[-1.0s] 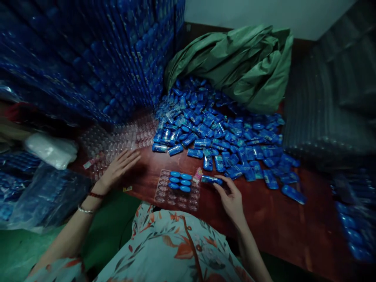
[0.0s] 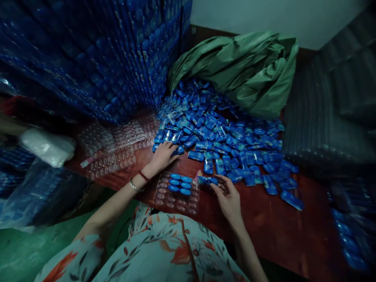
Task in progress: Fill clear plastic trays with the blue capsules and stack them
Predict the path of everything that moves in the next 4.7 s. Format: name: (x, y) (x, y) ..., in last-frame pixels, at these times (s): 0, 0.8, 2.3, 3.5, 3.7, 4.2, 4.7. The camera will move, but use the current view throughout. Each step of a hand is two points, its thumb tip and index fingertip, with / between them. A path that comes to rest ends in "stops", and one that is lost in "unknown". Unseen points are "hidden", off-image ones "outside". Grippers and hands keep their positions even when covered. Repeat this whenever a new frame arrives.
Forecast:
blue capsule: (207, 181) (187, 189) (190, 178) (194, 180) stops
blue capsule: (177, 151) (162, 195) (181, 178) (185, 178) stops
blue capsule: (157, 148) (157, 148) (157, 148) (158, 183) (174, 187) (180, 185) (182, 182)
blue capsule: (196, 156) (196, 156) (196, 156) (206, 191) (196, 187) (191, 188) (193, 185)
left hand: (179, 155)/(178, 149) (157, 198)/(160, 190) (177, 187)/(184, 182) (155, 186)/(156, 181) (164, 193)/(170, 186) (176, 192)/(184, 187) (166, 162)/(170, 152)
right hand: (212, 184)/(213, 177) (191, 201)/(183, 195) (193, 184)/(185, 179) (210, 193)/(211, 188) (201, 192)/(198, 186) (190, 190)/(185, 187) (211, 176)/(209, 171)

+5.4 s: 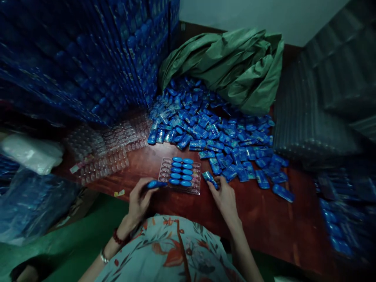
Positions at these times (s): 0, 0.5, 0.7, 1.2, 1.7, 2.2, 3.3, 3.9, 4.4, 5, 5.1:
blue capsule: (157, 184) (168, 189) (171, 192) (173, 191) (171, 186) stops
blue capsule: (210, 180) (190, 191) (184, 192) (182, 194) (183, 188) stops
blue capsule: (152, 137) (152, 137) (152, 137) (152, 137) (152, 137) (153, 139) (160, 156) (164, 150) (166, 148) (167, 158) (166, 156)
blue capsule: hidden hidden hidden (207, 155) (207, 155) (206, 158) (198, 164) (197, 162) stops
left hand: (154, 186)/(153, 179) (165, 194)/(175, 189) (165, 196)/(174, 190) (168, 196)/(177, 190) (155, 161)/(157, 150) (155, 147)/(156, 138) (160, 155)/(160, 150) (158, 158)/(163, 148) (161, 153)/(165, 145) (159, 160)/(168, 155) (159, 159)/(168, 154)
right hand: (209, 180)/(212, 180) (198, 198)/(192, 190) (192, 199)/(182, 192) (184, 199)/(178, 194) (208, 179)/(200, 168) (208, 162)/(206, 156) (200, 165)/(196, 159) (201, 164)/(195, 157) stops

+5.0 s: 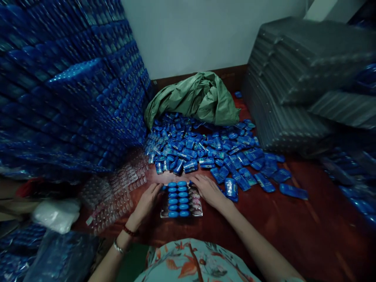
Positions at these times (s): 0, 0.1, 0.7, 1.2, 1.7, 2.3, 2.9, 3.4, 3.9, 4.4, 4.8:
blue capsule: (164, 187) (163, 186) (160, 185) (158, 186) (152, 188) stops
blue capsule: (192, 183) (191, 182) (188, 181) (185, 182) stops
blue capsule: hidden hidden hidden hidden (155, 169) (154, 173) (149, 199) (159, 193) (159, 192) stops
blue capsule: hidden hidden hidden hidden hidden (205, 175) (191, 189) (188, 189) stops
blue capsule: hidden hidden hidden hidden hidden hidden hidden hidden (177, 170) (179, 165) (145, 191)
blue capsule: hidden hidden hidden hidden hidden hidden hidden hidden (187, 170) (189, 170) (209, 183)
left hand: (158, 192)/(165, 184) (158, 191)/(165, 184) (160, 192)/(167, 190) (160, 187)/(166, 184) (158, 182)/(161, 176) (155, 174)/(156, 171) (147, 198)/(149, 193) (156, 198)/(162, 194) (156, 193)/(162, 186) (177, 168)/(180, 165) (144, 193)/(142, 187)
right hand: (196, 184)/(188, 179) (196, 183)/(188, 179) (191, 182)/(186, 182) (192, 183)/(187, 183) (190, 175)/(187, 174) (205, 177)/(205, 170) (198, 192)/(192, 191) (197, 189)/(192, 187) (191, 192)/(186, 185) (194, 173)/(192, 167) (214, 188)/(210, 182)

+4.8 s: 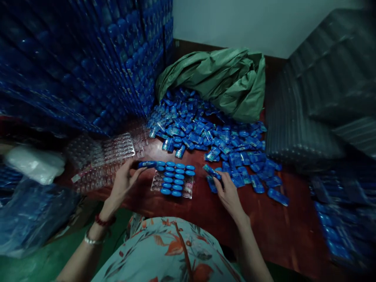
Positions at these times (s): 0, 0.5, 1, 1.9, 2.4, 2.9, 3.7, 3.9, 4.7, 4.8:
blue capsule: (145, 164) (156, 175) (159, 171) stops
blue capsule: (212, 172) (190, 179) (188, 177) stops
blue capsule: hidden hidden (180, 151) (182, 146) (157, 149) (154, 174) (157, 174) stops
blue capsule: hidden hidden (213, 183) (198, 189) (188, 184) (185, 182) (189, 179) stops
blue capsule: hidden hidden hidden hidden hidden (164, 145) (163, 145) (164, 140) (141, 182) (147, 184)
blue capsule: hidden hidden hidden hidden hidden (169, 145) (170, 146) (169, 143) (202, 189) (193, 188)
left hand: (144, 167)/(143, 160) (152, 179)/(159, 172) (158, 179)/(162, 179) (180, 149)/(185, 141) (160, 152)/(159, 147) (149, 179)/(156, 175) (162, 149)/(162, 149) (168, 146)/(168, 139) (140, 182)/(138, 179) (143, 185)/(145, 182)
right hand: (215, 179)/(212, 172) (195, 183)/(189, 177) (188, 182)/(183, 175) (202, 192)/(200, 184) (188, 188)/(185, 190) (194, 188)/(184, 182) (177, 143)/(171, 140) (173, 141)/(170, 142) (208, 190)/(205, 183) (201, 193)/(197, 188)

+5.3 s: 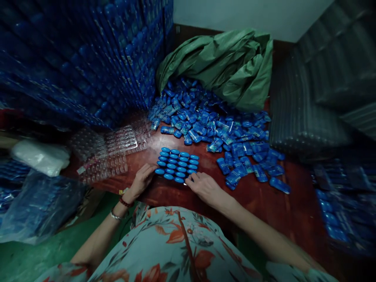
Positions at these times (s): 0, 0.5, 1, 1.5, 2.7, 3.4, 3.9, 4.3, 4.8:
blue capsule: (189, 179) (191, 173) (197, 173) (197, 173) (197, 173) (197, 173) (197, 173) (197, 173) (198, 192)
blue capsule: hidden hidden hidden (221, 175) (143, 180) (152, 175) (159, 172) stops
blue capsule: hidden hidden (238, 179) (230, 180) (201, 175) (205, 174) (190, 170) (187, 170) (191, 172)
left hand: (154, 172)/(160, 169) (154, 169)/(160, 165) (157, 170)/(160, 165) (215, 178)/(223, 172) (144, 177)/(142, 172) (150, 175)/(146, 171) (152, 180)/(162, 174) (157, 176)/(165, 172) (155, 174)/(163, 165)
right hand: (194, 182)/(189, 183) (194, 179)/(188, 169) (167, 176)/(162, 167) (229, 181)/(233, 174) (201, 180)/(200, 173) (206, 170)/(208, 164) (199, 175)/(188, 170) (196, 173)/(188, 167) (197, 189)/(200, 183)

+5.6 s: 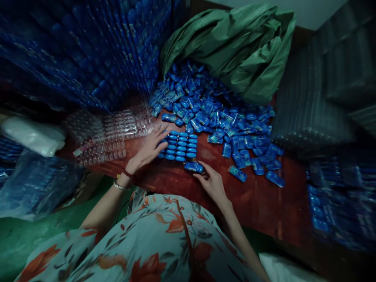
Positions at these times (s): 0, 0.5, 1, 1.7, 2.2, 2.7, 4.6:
blue capsule: (194, 167) (188, 168) (187, 163) (199, 154) (194, 157) (190, 157) hidden
left hand: (168, 144)/(172, 129) (179, 142)/(186, 134) (179, 141)/(185, 130) (181, 146)/(187, 134) (181, 149)/(186, 137) unknown
right hand: (196, 172)/(196, 161) (191, 165)/(190, 163) (187, 161)/(188, 152) (202, 157)/(203, 148) (202, 161)/(196, 156) (190, 156)/(190, 158) unknown

